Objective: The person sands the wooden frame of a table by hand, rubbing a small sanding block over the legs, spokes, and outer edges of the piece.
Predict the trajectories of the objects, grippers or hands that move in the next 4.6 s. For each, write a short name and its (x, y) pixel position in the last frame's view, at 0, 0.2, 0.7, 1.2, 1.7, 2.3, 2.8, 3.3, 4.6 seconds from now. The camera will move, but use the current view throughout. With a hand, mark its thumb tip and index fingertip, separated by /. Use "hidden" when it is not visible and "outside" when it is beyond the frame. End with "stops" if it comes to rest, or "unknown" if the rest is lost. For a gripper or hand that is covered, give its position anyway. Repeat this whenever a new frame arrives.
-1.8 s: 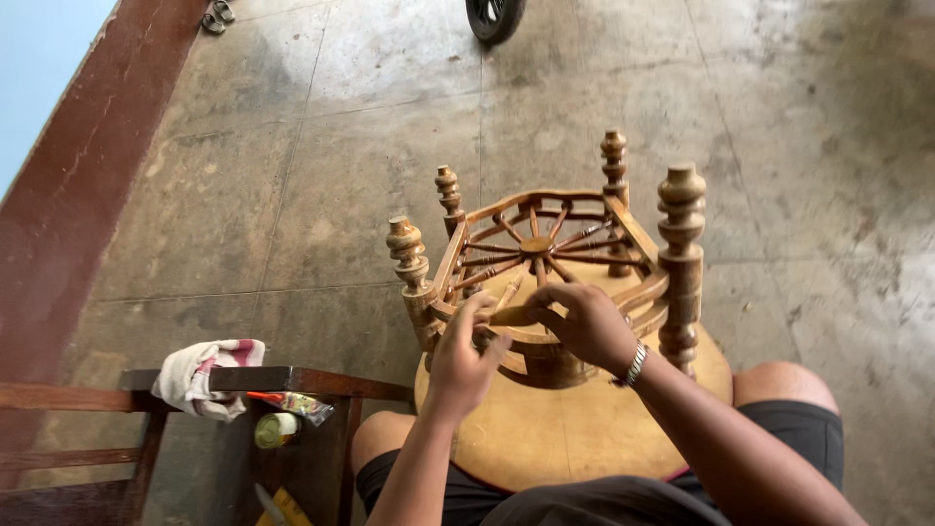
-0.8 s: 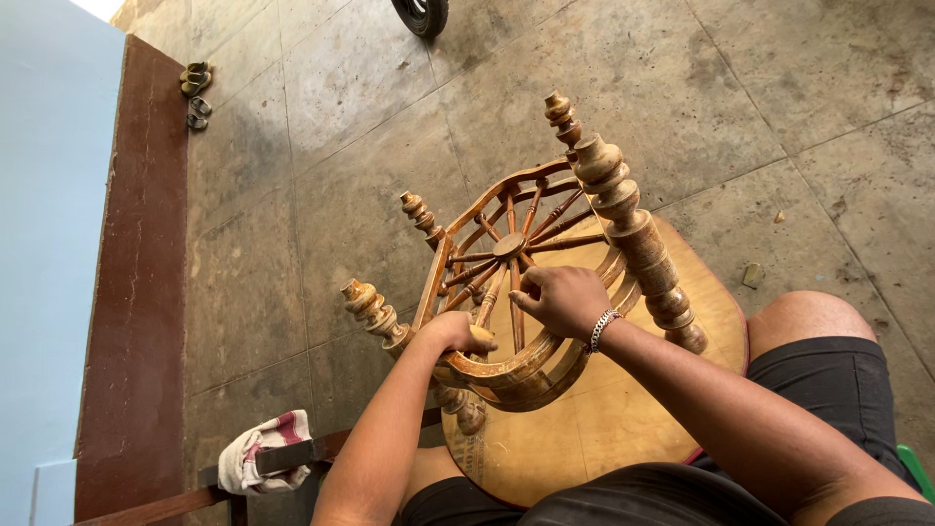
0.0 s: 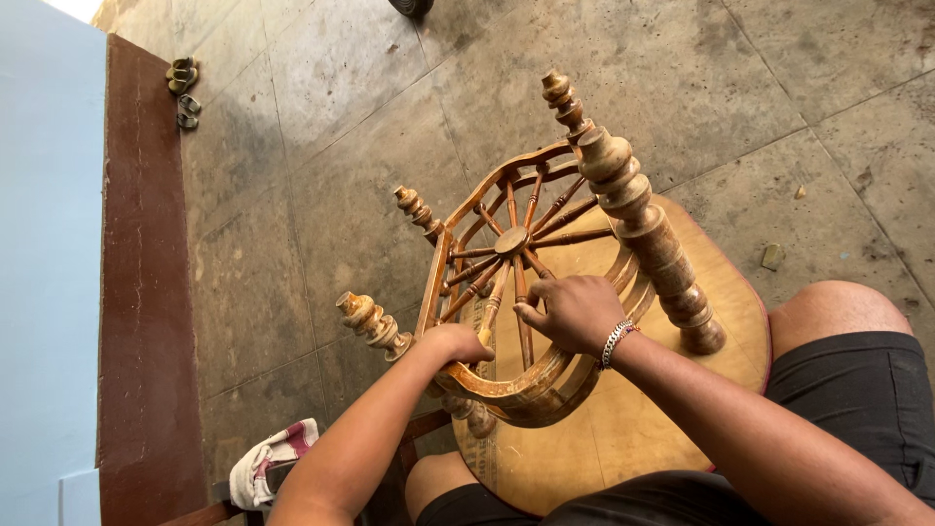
wooden table with turned legs and spokes: (548, 289) (548, 288) (555, 288) (555, 289) (555, 288) (557, 289) (558, 288) (549, 296) (489, 347)
small folded piece of sandpaper: (484, 340) (490, 310) (486, 354) (490, 343) (489, 340) (494, 319) (495, 311) (491, 279) (511, 441)
left hand: (494, 352)/(471, 353) (499, 325)/(473, 329) (488, 348)/(471, 350) (498, 352)/(478, 356) (501, 354)/(469, 348) (497, 350)/(474, 327) (505, 350)/(477, 326) (499, 272)/(474, 292) (492, 461)/(487, 446)
right hand: (517, 311)/(539, 311) (518, 313)/(554, 326) (526, 314)/(551, 317) (526, 316)/(555, 321) (526, 315)/(557, 319) (528, 316)/(557, 317) (530, 309)/(554, 312) (521, 315)/(552, 319) (529, 432)/(528, 420)

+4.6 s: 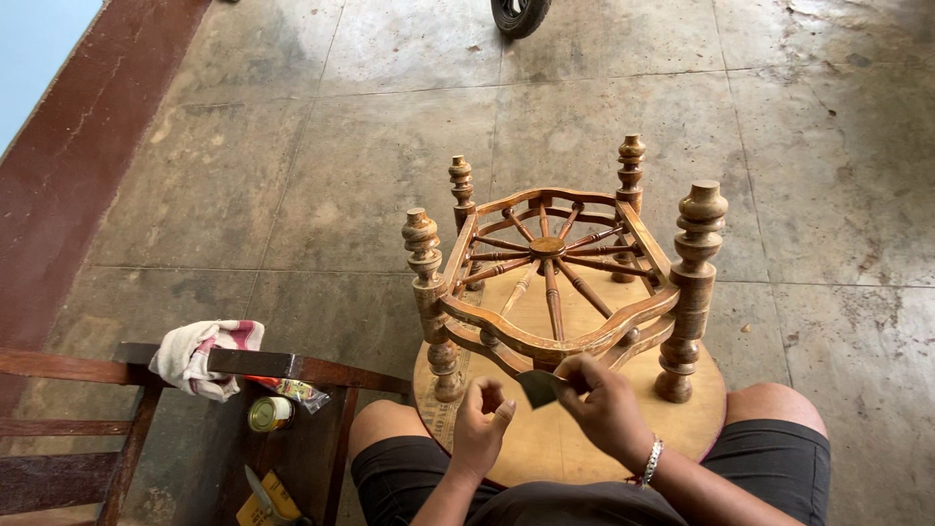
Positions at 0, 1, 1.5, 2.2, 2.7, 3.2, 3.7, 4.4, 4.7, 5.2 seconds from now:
wooden table with turned legs and spokes: (555, 307) (533, 298) (524, 285) (528, 280) (530, 277) (538, 278) (539, 279) (535, 282) (535, 281) (543, 281)
small folded piece of sandpaper: (538, 387) (489, 298) (502, 304) (514, 304) (509, 308) (515, 263) (536, 252) (532, 247) (533, 241) (513, 239)
left hand: (514, 397)/(504, 388) (500, 335)/(483, 320) (496, 330)/(474, 322) (490, 331)/(483, 325) stops
right hand: (558, 385)/(561, 376) (487, 296)/(494, 289) (498, 307)/(504, 309) (495, 293)/(507, 301) (491, 308)/(509, 310) (512, 250)/(519, 255) (531, 253)/(539, 260) (526, 252)/(540, 262) (527, 232)/(540, 242) (512, 227)/(512, 228)

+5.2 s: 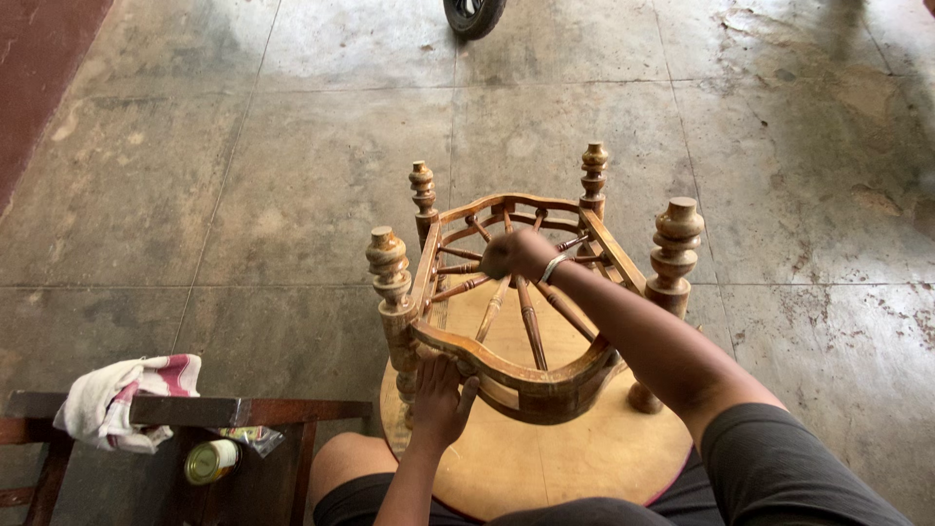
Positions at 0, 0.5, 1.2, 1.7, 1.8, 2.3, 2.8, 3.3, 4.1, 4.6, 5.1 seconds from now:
wooden table with turned legs and spokes: (526, 319) (536, 319) (536, 319) (556, 320) (562, 319) (553, 324) (535, 324) (497, 326) (502, 316) (521, 306) (545, 318)
small folded piece of sandpaper: (489, 267) (598, 333) (539, 332) (526, 340) (526, 349) (528, 360) (530, 358) (519, 358) (537, 351) (576, 284) (539, 314)
left hand: (475, 377)/(463, 365) (508, 435)/(489, 410) (539, 332)/(529, 335) (526, 361)/(526, 348) (522, 367)/(531, 349) (529, 370)/(530, 337) (518, 346)/(488, 367) (489, 358)/(482, 365) (495, 351)/(487, 361) (494, 346)/(486, 354) (548, 324)/(538, 319)
right hand: (489, 256)/(487, 256) (590, 344)/(596, 339) (556, 342)/(557, 317) (592, 325)/(585, 323) (592, 325)/(586, 324) (563, 347)/(565, 344) (537, 372)/(536, 357) (511, 365)/(521, 352) (532, 355)/(543, 341) (577, 283)/(577, 286) (556, 336)/(558, 312)

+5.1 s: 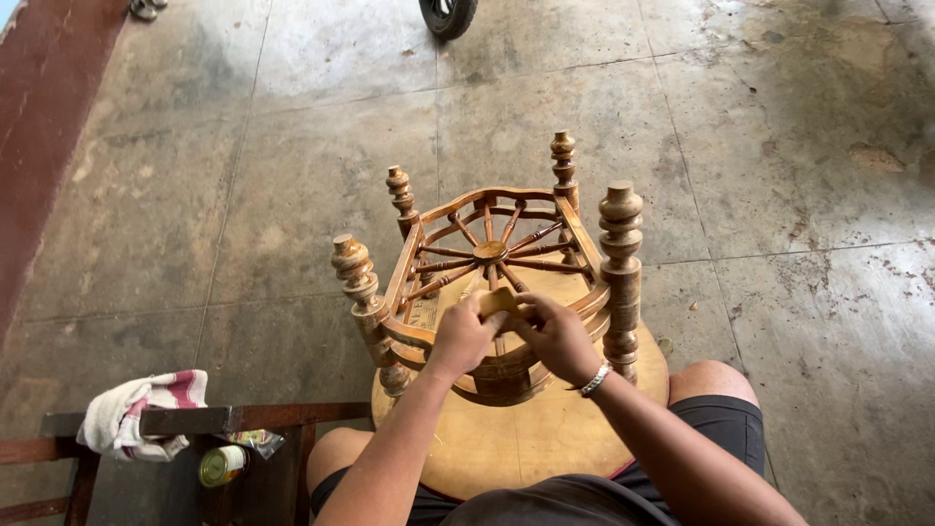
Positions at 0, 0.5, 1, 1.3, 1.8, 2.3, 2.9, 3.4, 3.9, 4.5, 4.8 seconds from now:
wooden table with turned legs and spokes: (504, 307) (509, 306) (504, 310) (508, 316) (524, 345) (521, 336) (515, 325) (526, 314) (531, 316) (525, 309) (523, 308)
small folded piece of sandpaper: (497, 304) (445, 350) (465, 342) (451, 333) (424, 305) (405, 313) (401, 321) (404, 328) (408, 325) (417, 325) (416, 319)
left hand: (505, 313)/(499, 308) (446, 353)/(451, 348) (455, 339)/(455, 336) (439, 333)/(441, 330) (407, 300)/(418, 300) (388, 304)/(398, 312) (384, 310)/(397, 316) (386, 316)/(397, 325) (390, 313)/(401, 321) (403, 310)/(412, 319) (399, 307)/(411, 317)
right hand: (511, 324)/(514, 300) (623, 302)/(648, 281) (626, 290)/(606, 284) (620, 280)/(608, 287) (613, 342)/(606, 353) (584, 364)/(592, 371) (582, 377)/(598, 374) (573, 366)/(592, 358) (572, 372)/(594, 356) (502, 372)/(510, 355) (408, 339)/(418, 318)

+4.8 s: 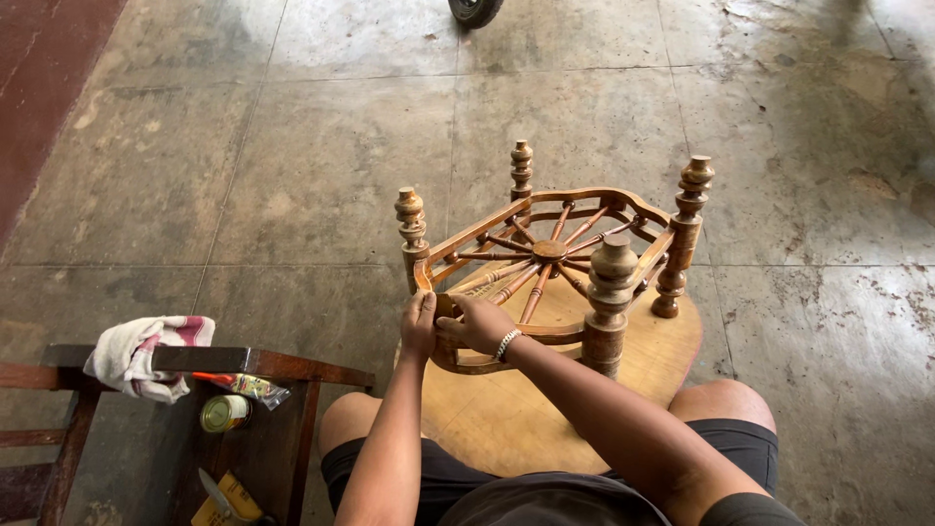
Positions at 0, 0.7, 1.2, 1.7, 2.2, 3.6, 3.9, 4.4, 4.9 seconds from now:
wooden table with turned legs and spokes: (546, 307) (548, 303) (540, 300) (545, 301) (546, 295) stops
small folded piece of sandpaper: (446, 307) (492, 300) (485, 306) hidden hidden hidden hidden (499, 309) (512, 301)
left hand: (429, 293)/(437, 304) (433, 325)/(452, 315) (451, 328)/(465, 319) (463, 329)/(477, 323) (464, 325)/(478, 320) (463, 326)/(480, 320) (464, 326)/(480, 320) (461, 324)/(477, 317) (460, 325)/(472, 317)
right hand: (441, 324)/(449, 306) (497, 299)/(505, 298) (486, 301)/(482, 288) (497, 332)/(492, 331) (487, 325)/(482, 323) (485, 334)/(492, 332) (495, 326)/(497, 323) (503, 325)/(505, 313) (513, 313)/(511, 298)

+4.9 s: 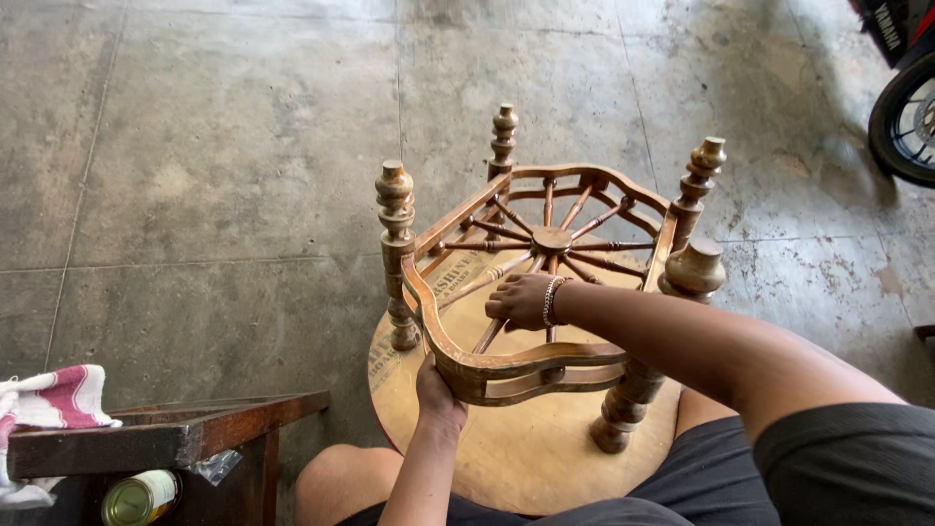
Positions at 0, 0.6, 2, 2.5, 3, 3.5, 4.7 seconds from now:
wooden table with turned legs and spokes: (539, 304) (541, 301) (530, 311) (569, 342) (541, 354) (556, 372) (477, 304)
small folded piece of sandpaper: (504, 319) (511, 286) hidden hidden (419, 400) (463, 344) hidden
left hand: (438, 347)/(452, 336) (437, 346)/(454, 336) (397, 352)/(423, 344) (483, 343)/(502, 322) (438, 412)/(419, 440) (492, 344)/(449, 372) outside
right hand: (505, 332)/(502, 314) (503, 292)/(506, 289) (554, 400)/(585, 362) (633, 376)/(646, 360) (618, 391)/(627, 372) (556, 375)/(570, 337) (517, 300)/(526, 307)

